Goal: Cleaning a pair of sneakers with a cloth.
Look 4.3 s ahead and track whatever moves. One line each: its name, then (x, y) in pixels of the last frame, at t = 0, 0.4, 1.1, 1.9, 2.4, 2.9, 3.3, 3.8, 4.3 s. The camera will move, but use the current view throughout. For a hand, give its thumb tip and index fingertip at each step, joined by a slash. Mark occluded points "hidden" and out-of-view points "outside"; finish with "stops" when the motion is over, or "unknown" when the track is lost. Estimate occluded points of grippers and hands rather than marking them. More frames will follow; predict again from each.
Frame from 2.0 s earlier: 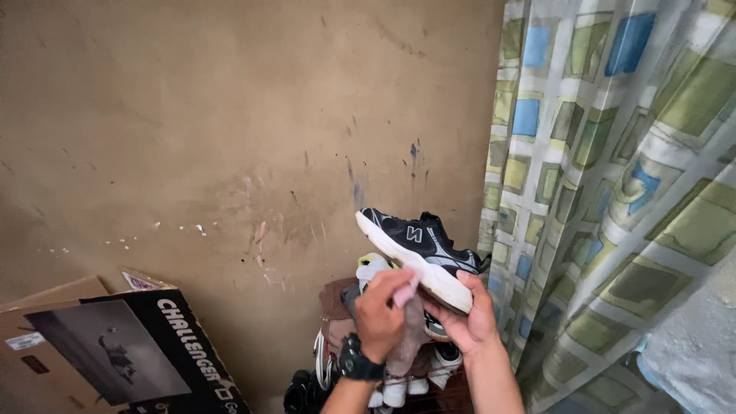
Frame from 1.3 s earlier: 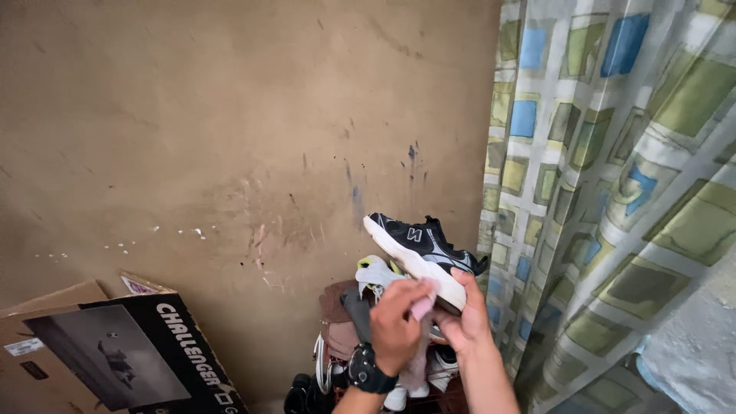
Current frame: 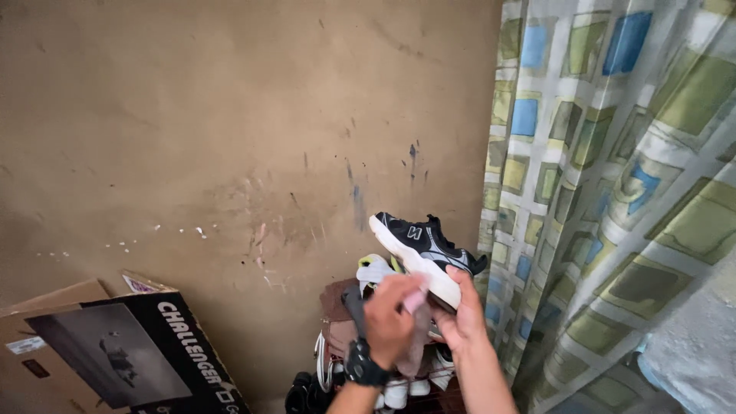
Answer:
black sneaker with white sole: (424, 251) (426, 249) (439, 249) (432, 245) (432, 245) (433, 242) (432, 237) (434, 239) (426, 243)
pink cloth: (416, 323) (414, 333) (423, 336) (416, 316) (409, 333) (412, 337) (390, 308) (389, 310) (396, 307)
left hand: (418, 295)/(423, 278) (413, 296)/(417, 277) (421, 294)/(425, 279) (408, 297)/(420, 275) (408, 288)/(424, 267) (417, 292)/(430, 274) (373, 273)/(379, 264) (385, 277)/(388, 259) (387, 277)/(400, 253)
right hand: (455, 273)/(437, 270) (451, 270)/(433, 268) (445, 269)/(446, 262) (445, 274)/(446, 260) (443, 276)/(446, 263) (446, 275)/(448, 263) (464, 275)/(439, 258) (477, 277)/(433, 257) (472, 280)/(429, 264)

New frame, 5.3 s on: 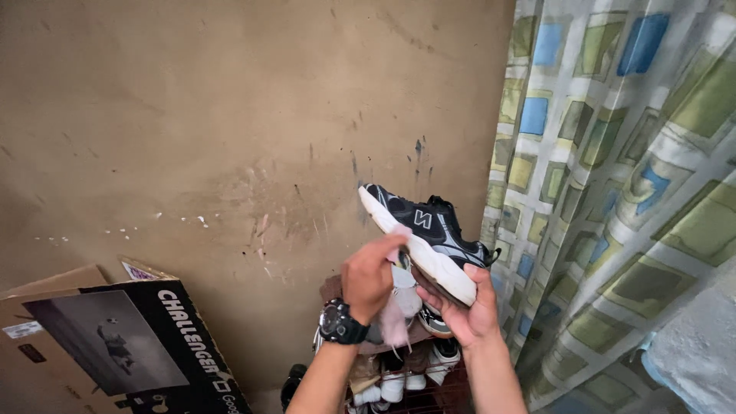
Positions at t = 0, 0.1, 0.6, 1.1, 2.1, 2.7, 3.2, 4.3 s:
pink cloth: (396, 301) (397, 269) (399, 305) (407, 316) (389, 287) (372, 275) (385, 282) (397, 320)
left hand: (389, 263)/(407, 242) (392, 266)/(407, 243) (387, 265)/(407, 243) (408, 277)/(429, 258) (372, 250)/(382, 224) (357, 240)/(354, 209) (377, 250)/(388, 222) (402, 289)/(421, 269)
right hand: (469, 269)/(431, 257) (469, 267)/(432, 255) (470, 264)/(430, 254) (471, 267)/(439, 257) (465, 275)/(433, 262) (476, 274)/(436, 259) (479, 274)/(431, 257) (474, 271)/(456, 256)

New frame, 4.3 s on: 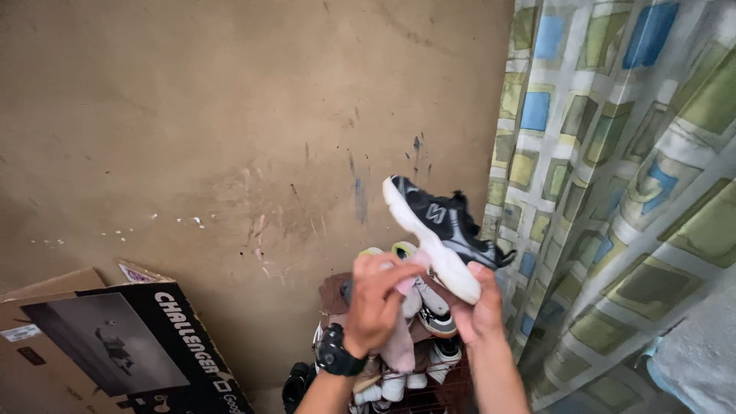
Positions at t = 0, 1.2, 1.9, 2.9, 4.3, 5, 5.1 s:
black sneaker with white sole: (442, 233) (460, 223) (476, 224) (435, 239) (441, 235) (451, 232) (450, 231)
pink cloth: (398, 324) (416, 305) (436, 314) (405, 278) (432, 296) (438, 291) (444, 284)
left hand: (402, 292)/(423, 272) (417, 271)/(399, 244) (418, 318)/(412, 312) (410, 278)/(423, 263) (428, 289)/(442, 273) (438, 285)/(444, 270) (442, 288)/(450, 274)
right hand: (477, 272)/(458, 256) (487, 258)/(468, 248) (512, 252)/(481, 239) (469, 279)/(457, 273) (461, 264)/(463, 246) (455, 254)/(457, 244) (458, 253)/(454, 247)

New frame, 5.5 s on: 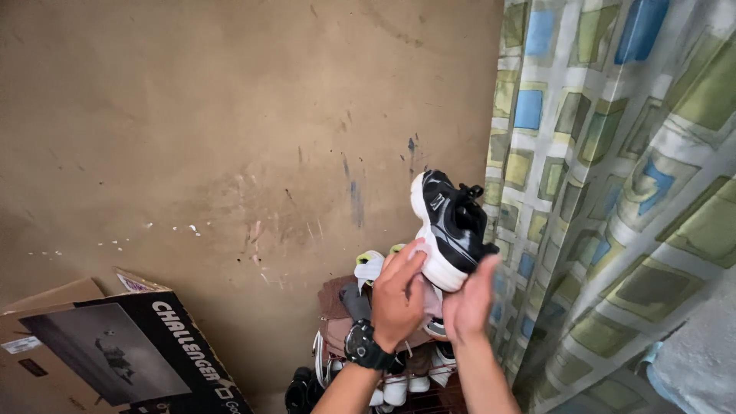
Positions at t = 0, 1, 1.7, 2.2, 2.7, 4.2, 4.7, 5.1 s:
black sneaker with white sole: (450, 228) (435, 236) (449, 239) (458, 243) (461, 246) (472, 240) (462, 243) (450, 247)
pink cloth: (428, 293) (405, 296) (418, 294) (405, 279) (419, 279) (423, 274) (422, 303) (419, 305)
left hand: (423, 282)/(428, 253) (411, 287)/(399, 253) (408, 298)/(420, 274) (403, 287)/(412, 263) (420, 294)/(423, 275) (435, 289)/(434, 279) (417, 301)/(431, 275) (409, 300)/(423, 276)
right hand: (489, 259)/(453, 236) (453, 271)/(432, 247) (445, 269)/(435, 251) (445, 271)/(436, 255) (443, 273)/(435, 264) (457, 266)/(443, 255) (480, 264)/(448, 250) (476, 266)/(445, 246)

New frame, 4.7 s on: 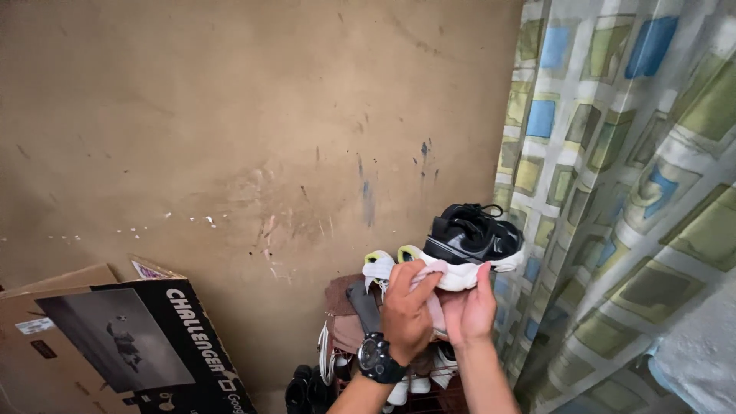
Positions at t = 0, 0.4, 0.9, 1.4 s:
black sneaker with white sole: (471, 244) (460, 248) (459, 249) (431, 237)
pink cloth: (434, 299) (430, 301) (425, 290) (404, 267)
left hand: (428, 297)/(442, 272) (421, 295)/(435, 272) (440, 304)/(433, 266) (456, 299)/(415, 263)
right hand: (488, 265)/(457, 251) (484, 267)/(454, 247) (481, 272)/(459, 256) (469, 271)/(463, 255)

